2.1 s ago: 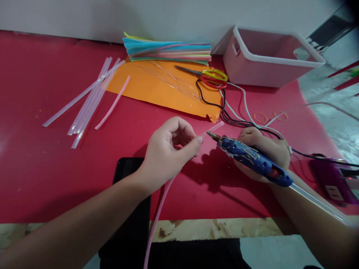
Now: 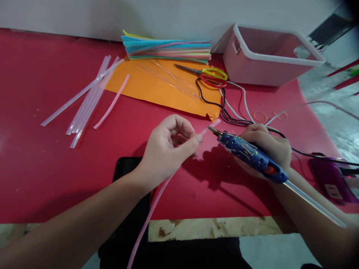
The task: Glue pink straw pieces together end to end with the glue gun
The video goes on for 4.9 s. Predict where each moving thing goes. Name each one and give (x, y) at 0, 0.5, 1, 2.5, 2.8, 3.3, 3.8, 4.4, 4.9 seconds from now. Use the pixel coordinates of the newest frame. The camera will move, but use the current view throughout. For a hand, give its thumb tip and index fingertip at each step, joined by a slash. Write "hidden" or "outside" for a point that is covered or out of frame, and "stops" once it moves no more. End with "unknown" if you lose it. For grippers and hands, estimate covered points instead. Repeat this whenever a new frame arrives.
blue hot glue gun: (250, 155) (260, 145) hidden (250, 159) (251, 158) (253, 157) (254, 156) (257, 154) (260, 151)
right hand: (233, 154)/(237, 147) (238, 146)/(246, 144) unknown

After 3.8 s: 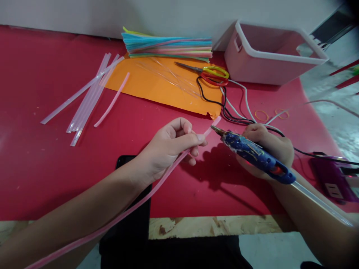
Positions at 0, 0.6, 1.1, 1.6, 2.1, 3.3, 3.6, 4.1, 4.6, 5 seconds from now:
blue hot glue gun: (255, 155) (258, 152) (262, 150) (251, 159) (252, 155) (259, 155) (251, 157) (251, 155) (255, 150) (259, 155)

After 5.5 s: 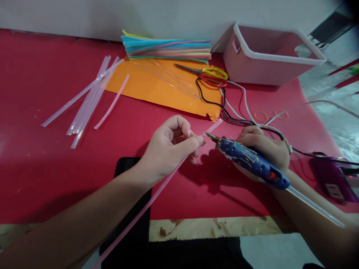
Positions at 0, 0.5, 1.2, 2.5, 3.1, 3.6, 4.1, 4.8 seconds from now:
right hand: (233, 151)/(234, 151) (232, 153)/(231, 152) (235, 152)/(228, 151) (236, 149)/(233, 150) (235, 148)/(234, 149) (238, 146)/(236, 148) (237, 143)/(238, 146) (238, 139)/(239, 144)

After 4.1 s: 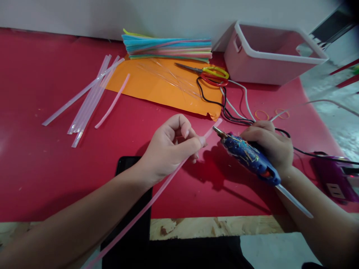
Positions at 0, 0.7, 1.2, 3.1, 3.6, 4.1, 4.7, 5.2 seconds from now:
blue hot glue gun: (249, 156) (250, 153) (287, 134) (271, 156) (266, 156) (262, 157) (260, 160) (260, 159)
left hand: (203, 140)/(183, 138) (202, 141)/(184, 137) (205, 151)/(199, 151) (216, 145)/(207, 142) (215, 147)/(211, 143) (217, 149)/(211, 146) stops
right hand: (238, 142)/(239, 145) (239, 139)/(240, 143) (236, 137)/(241, 139) (238, 154)/(242, 155) unknown

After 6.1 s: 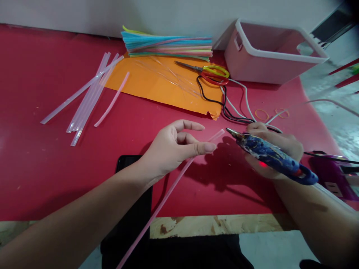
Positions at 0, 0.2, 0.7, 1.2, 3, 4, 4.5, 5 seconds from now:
long pink straw strip: (169, 191) (169, 191) (167, 191) (166, 191) (168, 191) (165, 191) (165, 186) (179, 179)
blue hot glue gun: (273, 156) (267, 158) (258, 159) (254, 157) (288, 128) (305, 125) (308, 125) (279, 139)
left hand: (218, 150)/(202, 131) (219, 148)/(196, 130) (217, 144)/(189, 120) (219, 144)/(190, 116) (215, 150)/(197, 125) (209, 152)/(207, 146) (208, 146)/(206, 141) (210, 137)/(203, 132)
right hand: (240, 152)/(248, 156) (237, 156)/(242, 158) (233, 156)/(236, 157) (233, 154)/(235, 155) (235, 138)/(240, 137) (234, 134)/(253, 133) (239, 134)/(253, 133) unknown

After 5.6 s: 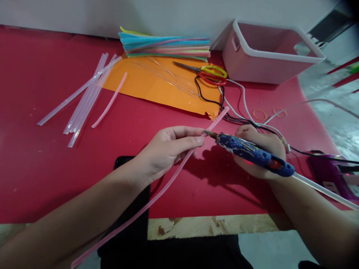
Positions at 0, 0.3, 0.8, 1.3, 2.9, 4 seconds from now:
long pink straw strip: (171, 182) (169, 182) (164, 183) (164, 183) (162, 183) (161, 194)
blue hot glue gun: (251, 152) (254, 152) (258, 152) (260, 152) (266, 146) (278, 134)
left hand: (207, 139)/(204, 135) (207, 141)/(205, 135) (208, 145)/(209, 134) (206, 146)/(210, 134) (205, 145)/(210, 133) (207, 154)/(206, 147)
right hand: (230, 152)/(235, 153) (232, 151)/(235, 152) (233, 151)/(238, 152) (235, 149)/(238, 151) (241, 146)/(245, 147) (225, 141)/(236, 136)

